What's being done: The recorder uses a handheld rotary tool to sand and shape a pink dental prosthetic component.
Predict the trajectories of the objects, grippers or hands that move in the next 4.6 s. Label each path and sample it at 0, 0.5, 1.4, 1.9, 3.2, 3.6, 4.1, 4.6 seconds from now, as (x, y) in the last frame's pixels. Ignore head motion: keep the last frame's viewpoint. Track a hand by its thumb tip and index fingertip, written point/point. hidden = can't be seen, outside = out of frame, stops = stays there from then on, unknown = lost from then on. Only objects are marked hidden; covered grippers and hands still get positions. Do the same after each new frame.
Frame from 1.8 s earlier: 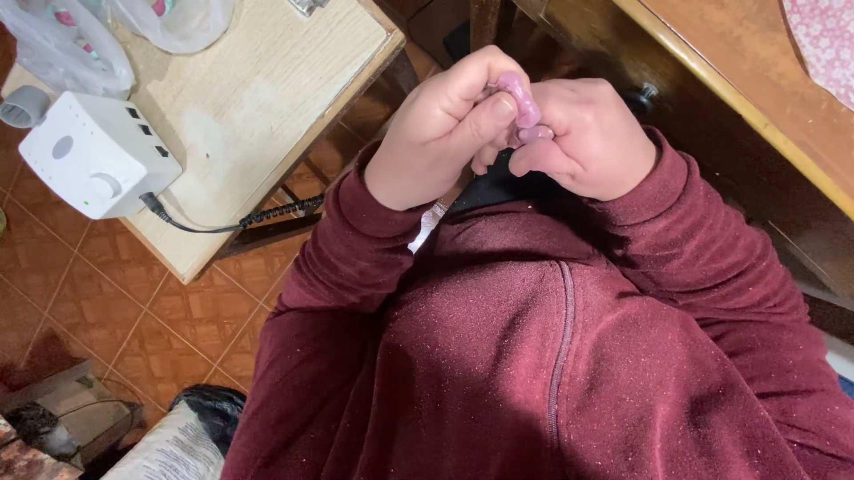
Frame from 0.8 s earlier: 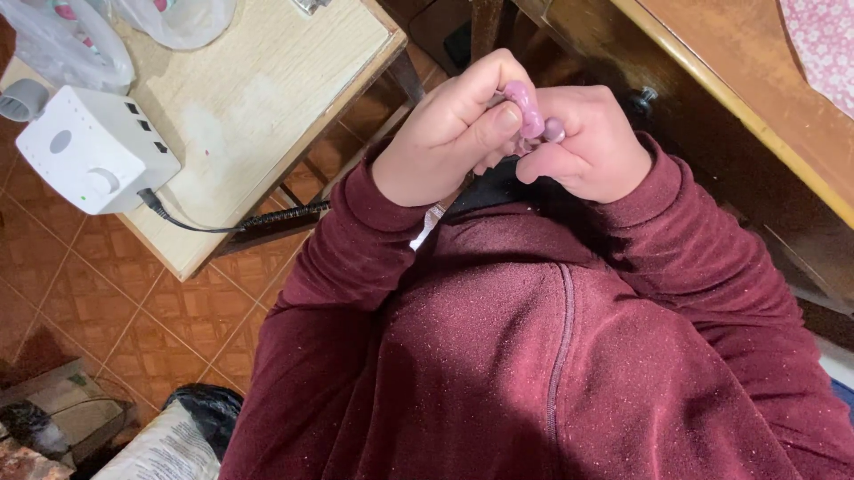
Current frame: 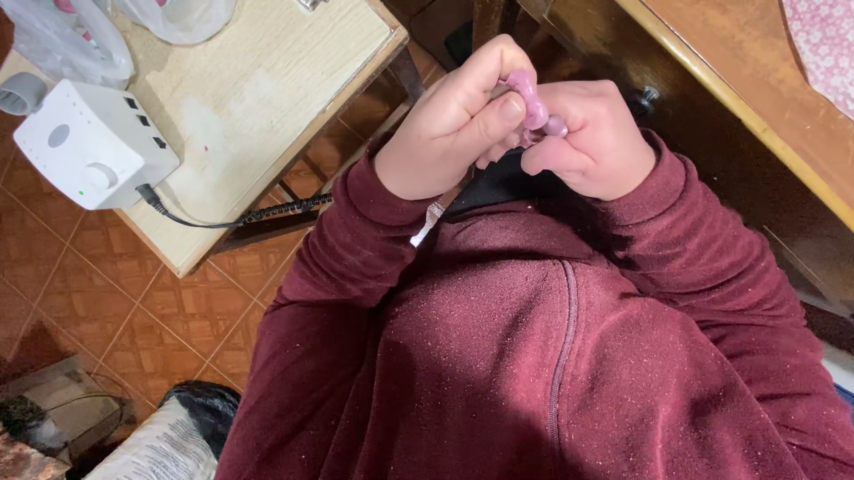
handheld rotary tool with pink grinding bit: (552, 128) (550, 132) (554, 141) (551, 146) (552, 126) stops
pink dental prosthetic piece: (528, 101) (525, 103) (516, 138) (519, 144) (519, 113) (526, 118) (513, 110) (515, 107)
left hand: (526, 96)/(525, 103) (525, 100)/(522, 103) (524, 139)/(523, 131) (527, 153)/(520, 144) (513, 102)/(526, 112) (523, 104)/(532, 115) (510, 84)/(518, 108) (514, 83)/(521, 109)
right hand: (526, 151)/(530, 146) (524, 153)/(529, 148) (507, 168)/(570, 153) (507, 177)/(570, 160) (503, 149)/(534, 141) (514, 159)/(519, 146) (500, 145)/(548, 136) (504, 140)/(540, 136)

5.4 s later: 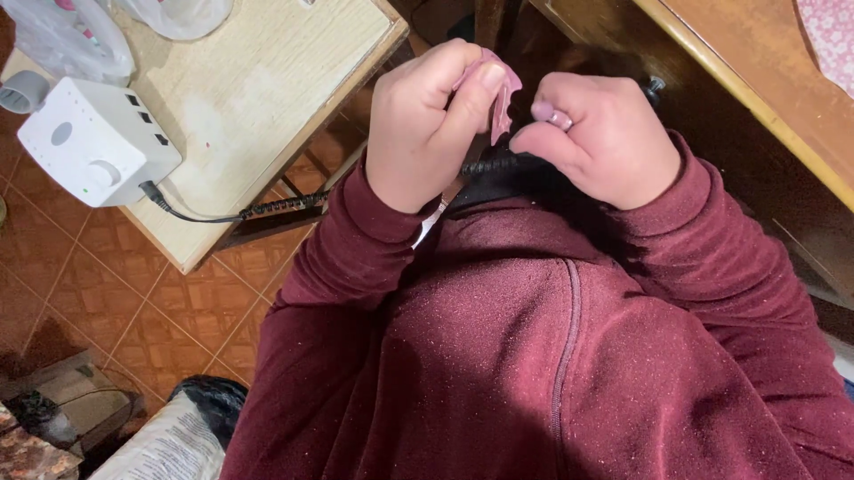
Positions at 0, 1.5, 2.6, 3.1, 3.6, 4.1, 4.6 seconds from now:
handheld rotary tool with pink grinding bit: (558, 119) (546, 131) (576, 118) (562, 123) (562, 125) stops
pink dental prosthetic piece: (502, 96) (518, 101) (533, 87) (514, 95) (521, 103) stops
left hand: (494, 64)/(510, 95) (519, 77)/(531, 105) (522, 80)/(542, 16) (514, 102)/(522, 63) (519, 106)/(530, 72) (519, 107)/(532, 74) (521, 112)/(536, 84)
right hand: (510, 129)/(553, 130) (499, 144)/(514, 140) (523, 120)/(579, 130) (501, 162)/(550, 140) (499, 169)/(553, 141) stops

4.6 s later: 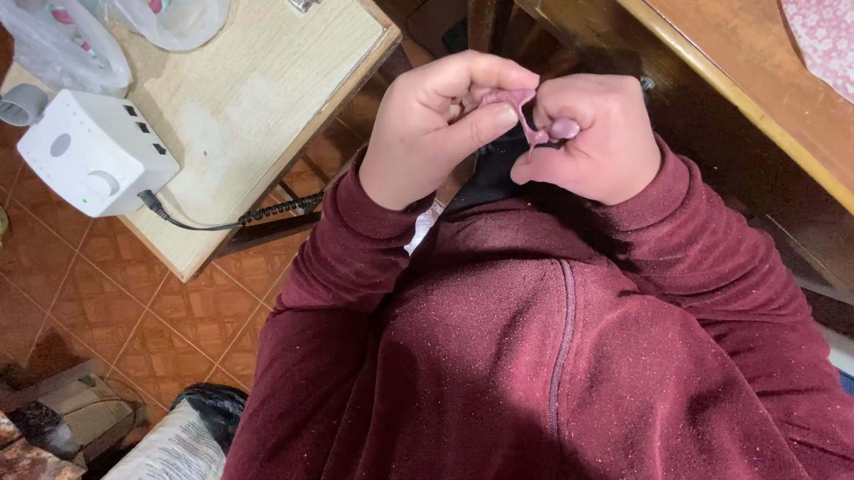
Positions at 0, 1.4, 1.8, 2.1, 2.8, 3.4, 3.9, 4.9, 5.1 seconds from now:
handheld rotary tool with pink grinding bit: (562, 129) (558, 120) (558, 134) (554, 139) (579, 110) (567, 116) (571, 96) (557, 98) (557, 98)
pink dental prosthetic piece: (516, 105) (509, 107) (518, 120) (518, 129) (509, 106) (511, 115) (515, 112) (517, 126) (517, 122)
left hand: (515, 112)/(529, 84) (522, 109)/(515, 82) (524, 132)/(530, 93) (519, 144)/(531, 111) (508, 115)/(506, 95) (514, 122)/(510, 93) (505, 111)/(481, 162) (513, 121)/(479, 163) (512, 114)/(470, 158)
right hand: (497, 169)/(549, 143) (530, 152)/(549, 136) (525, 186)/(560, 143) (502, 186)/(535, 145) (529, 117)/(566, 126) (523, 133)/(554, 124) (524, 108)/(559, 111) (519, 112)/(553, 115) (518, 114)/(553, 115)

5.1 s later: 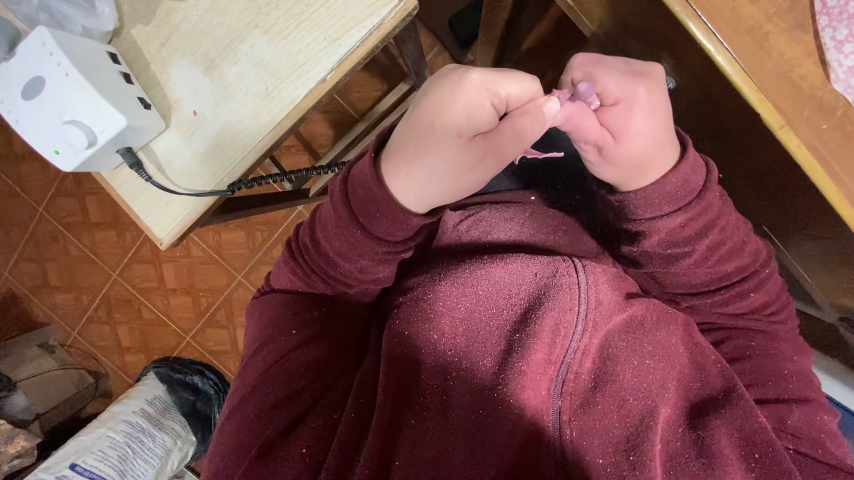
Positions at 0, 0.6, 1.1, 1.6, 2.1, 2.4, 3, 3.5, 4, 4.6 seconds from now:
handheld rotary tool with pink grinding bit: (587, 96) (588, 101) (594, 90) (596, 99) (584, 121) (599, 105) (655, 108) (642, 109) (645, 108) (604, 83)
pink dental prosthetic piece: (550, 113) (555, 110) (556, 98) (570, 95) (575, 114) (569, 122) (552, 93) (537, 94) (559, 102) (534, 74)
left hand: (555, 102)/(501, 143) (555, 96)/(522, 149) (559, 85)/(519, 126) (562, 93)/(549, 100) (575, 107)/(564, 126) (572, 119)/(554, 134) (550, 92)/(540, 96) (534, 91)/(547, 77) (568, 86)/(568, 95) (532, 82)/(529, 81)
right hand: (549, 106)/(577, 113) (547, 118)/(583, 118) (546, 96)/(571, 111) (551, 96)/(569, 126) (536, 139)/(580, 134) (546, 151)/(585, 116) (562, 125)/(574, 64) (557, 100)/(561, 92) (565, 103)/(570, 107) (574, 84)/(551, 86)

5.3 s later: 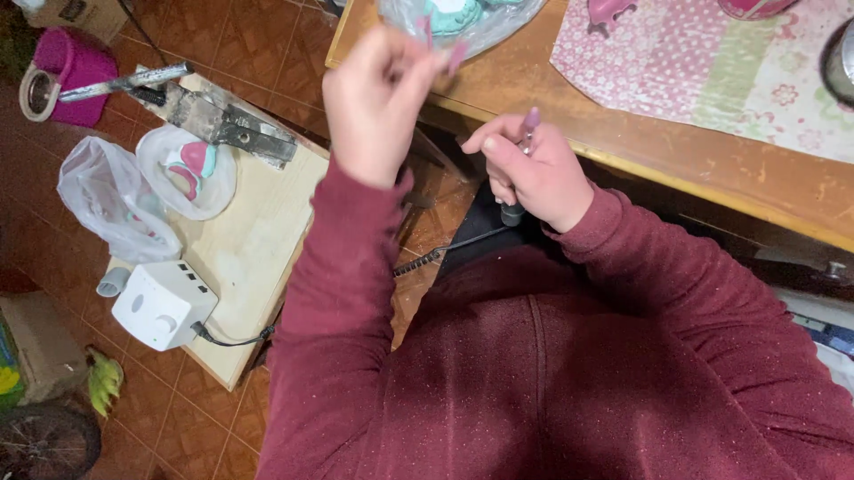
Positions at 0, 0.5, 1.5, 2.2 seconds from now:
left hand: (453, 52)/(428, 72) outside/(415, 35) outside/(449, 2) (451, 4)/(445, 14)

